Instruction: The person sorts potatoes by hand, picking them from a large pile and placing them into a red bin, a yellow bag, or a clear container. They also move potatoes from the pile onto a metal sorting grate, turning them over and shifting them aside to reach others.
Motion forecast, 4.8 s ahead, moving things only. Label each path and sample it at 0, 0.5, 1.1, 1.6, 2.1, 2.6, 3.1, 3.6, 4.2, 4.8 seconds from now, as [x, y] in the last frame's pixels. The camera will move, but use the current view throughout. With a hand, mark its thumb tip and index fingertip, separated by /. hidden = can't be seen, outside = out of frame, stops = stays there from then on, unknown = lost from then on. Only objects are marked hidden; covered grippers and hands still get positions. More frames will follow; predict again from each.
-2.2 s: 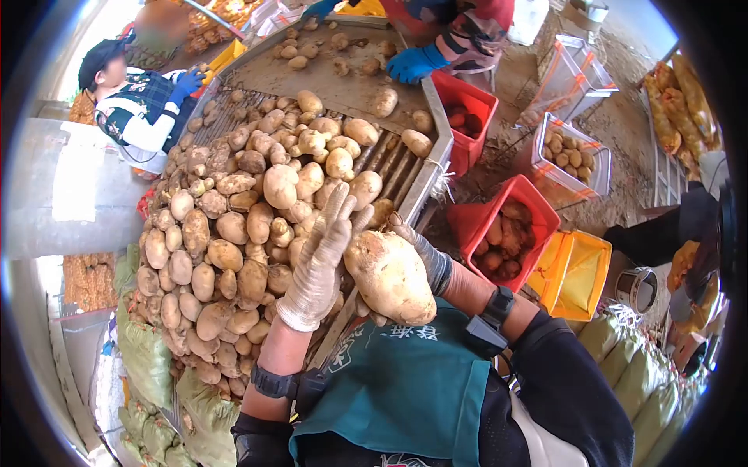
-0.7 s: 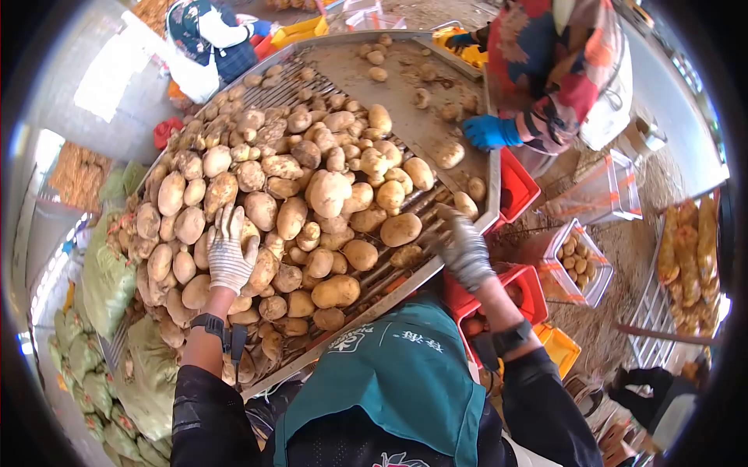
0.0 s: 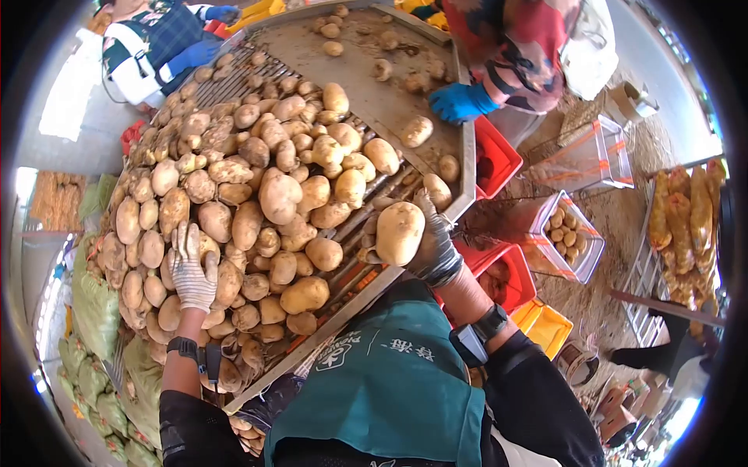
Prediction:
smooth oval potato: [400, 232] [361, 240] [281, 209] [418, 264] [530, 348] hidden hidden hidden hidden hidden
large round potato: [279, 196] [279, 196] [266, 172] [463, 260] [551, 344] hidden hidden hidden hidden hidden
yellowish oblong potato: [304, 294] [304, 294] [304, 294] [304, 294] [304, 294] [304, 294] [302, 297] [408, 302] [534, 351] hidden
right hand: [431, 187]/[374, 202] [348, 230]/[342, 205] [295, 210]/[262, 186] [498, 284]/[431, 242] [557, 341]/[543, 334] [436, 260]/[434, 234] [317, 308]/[297, 279] [445, 290]/[396, 282] [548, 346]/[538, 345] [342, 244]/[334, 206]

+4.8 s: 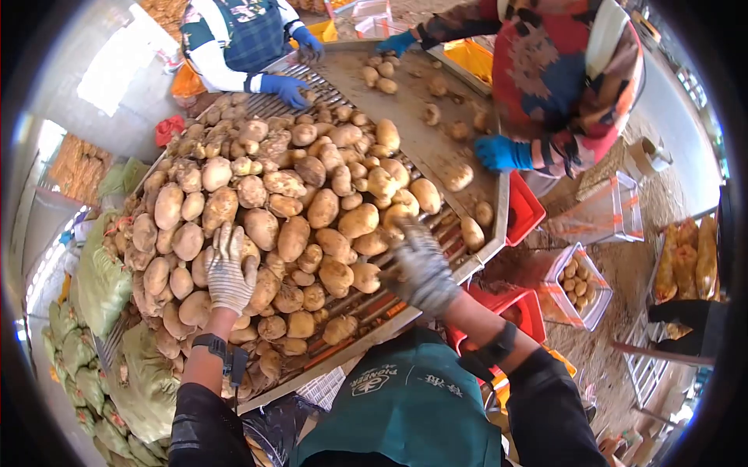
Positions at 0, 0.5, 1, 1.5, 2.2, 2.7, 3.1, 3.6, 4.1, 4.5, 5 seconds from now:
dark muddy potato: hidden [405, 194] [510, 321] hidden hidden hidden hidden hidden hidden hidden hidden
rough brown potato: hidden hidden [311, 170] [311, 170] [325, 171] [372, 189] [492, 296] hidden hidden hidden hidden
small shriveled potato: [409, 280] [409, 280] [409, 280] [409, 280] [409, 280] [409, 280] [409, 280] [409, 280] [427, 238] [371, 201] [493, 337]
right hand: [389, 269]/[389, 233] [400, 205]/[401, 179] [500, 326]/[507, 311] [311, 186]/[321, 139] [326, 184]/[330, 154] [374, 203]/[380, 177] [496, 326]/[495, 305] [438, 297]/[437, 274] [412, 228]/[409, 228] [375, 211]/[369, 195] [491, 334]/[491, 325]

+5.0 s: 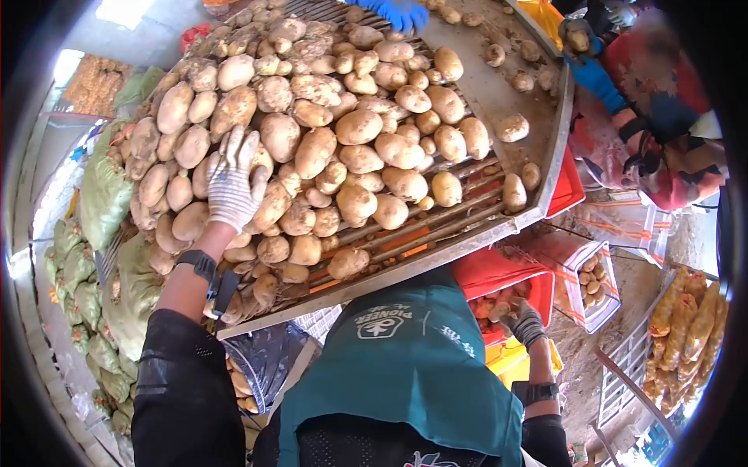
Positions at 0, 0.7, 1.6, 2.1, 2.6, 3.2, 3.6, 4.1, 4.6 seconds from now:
small brown potato: [305, 250] [303, 250] [507, 316] hidden hidden hidden hidden hidden hidden
large speckled potato: [314, 153] [314, 153] [314, 153] [314, 153] [314, 153] [314, 153] [318, 150] [370, 194] [362, 188]
long pale potato: hidden hidden hidden hidden hidden [361, 126] [371, 140] [384, 158] [372, 146]
right hand: [504, 307]/[505, 296] [304, 255]/[299, 247] [499, 320]/[526, 306] unknown

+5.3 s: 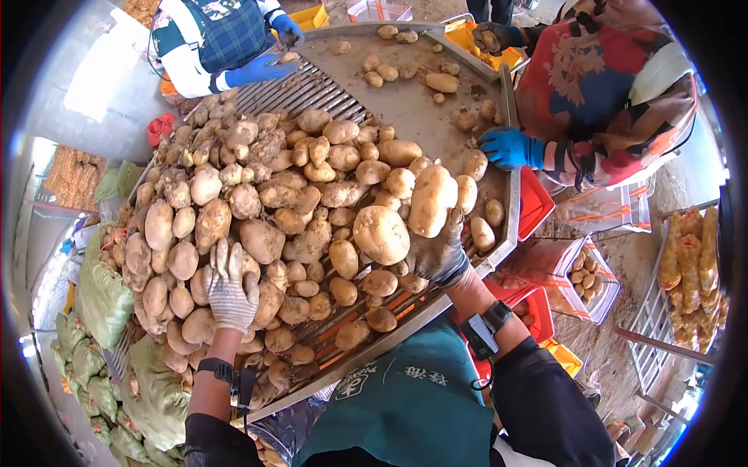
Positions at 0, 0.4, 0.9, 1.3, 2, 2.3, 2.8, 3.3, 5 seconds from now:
large speckled potato: [381, 235] [382, 212] [395, 140] [420, 135] [396, 237] [398, 279] [534, 369] hidden hidden
long pale potato: [432, 201] [429, 173] [412, 116] [439, 105] [475, 100] [475, 100] hidden hidden hidden
right hand: [468, 204]/[400, 196] [462, 182]/[402, 171] [412, 134]/[401, 128] [435, 103]/[417, 116] [433, 234]/[397, 204] [442, 263]/[399, 248] [542, 366]/[539, 357] [497, 281]/[502, 264] [466, 270]/[465, 251]

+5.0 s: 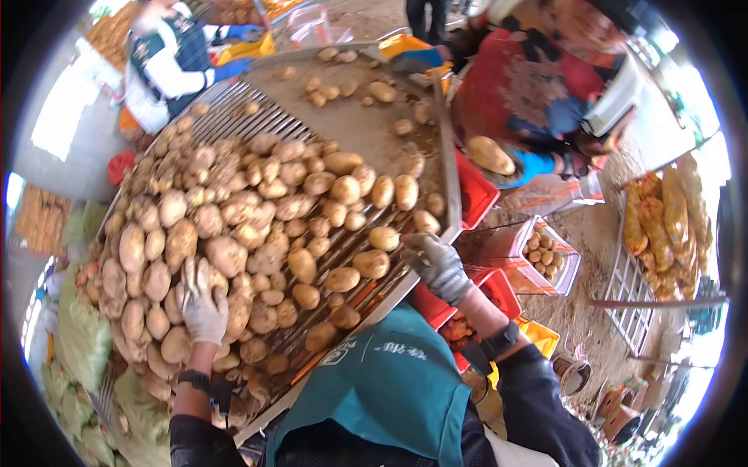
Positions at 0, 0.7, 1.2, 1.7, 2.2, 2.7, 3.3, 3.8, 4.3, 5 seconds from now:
plump tan potato: [372, 263] [373, 247] [474, 302] hidden hidden hidden hidden hidden hidden hidden
long knobbly potato: [294, 207] [294, 207] [294, 207] [294, 207] [294, 207] [294, 207] [379, 196] [503, 322] hidden hidden
right hand: [414, 256]/[411, 239] [379, 254]/[370, 224] [492, 288]/[472, 285] [512, 311]/[513, 301] [335, 177]/[344, 144] [343, 217]/[339, 194] [393, 186]/[368, 174] [522, 313]/[507, 304] [514, 311]/[515, 304] [459, 253]/[445, 246]

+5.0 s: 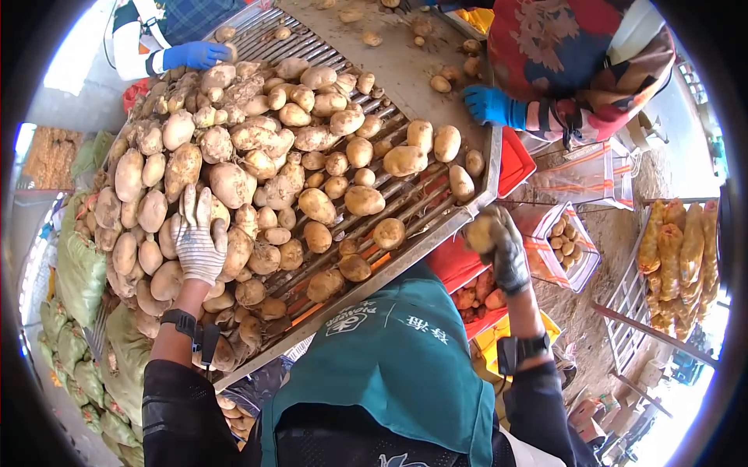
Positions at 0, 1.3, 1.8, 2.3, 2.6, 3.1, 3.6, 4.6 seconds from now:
dirt-patched oblong potato: [325, 285] [325, 285] [308, 285] [412, 170] [373, 184] stops
small dark potato: [354, 267] [354, 267] [388, 241] [426, 211] [425, 210] [429, 208] hidden hidden
right hand: [496, 222]/[480, 211] [391, 203]/[368, 166] [324, 296]/[307, 286] [417, 171]/[411, 152] [436, 204]/[432, 194] [439, 199]/[440, 182] [415, 208]/[411, 186] [402, 212]/[402, 191]

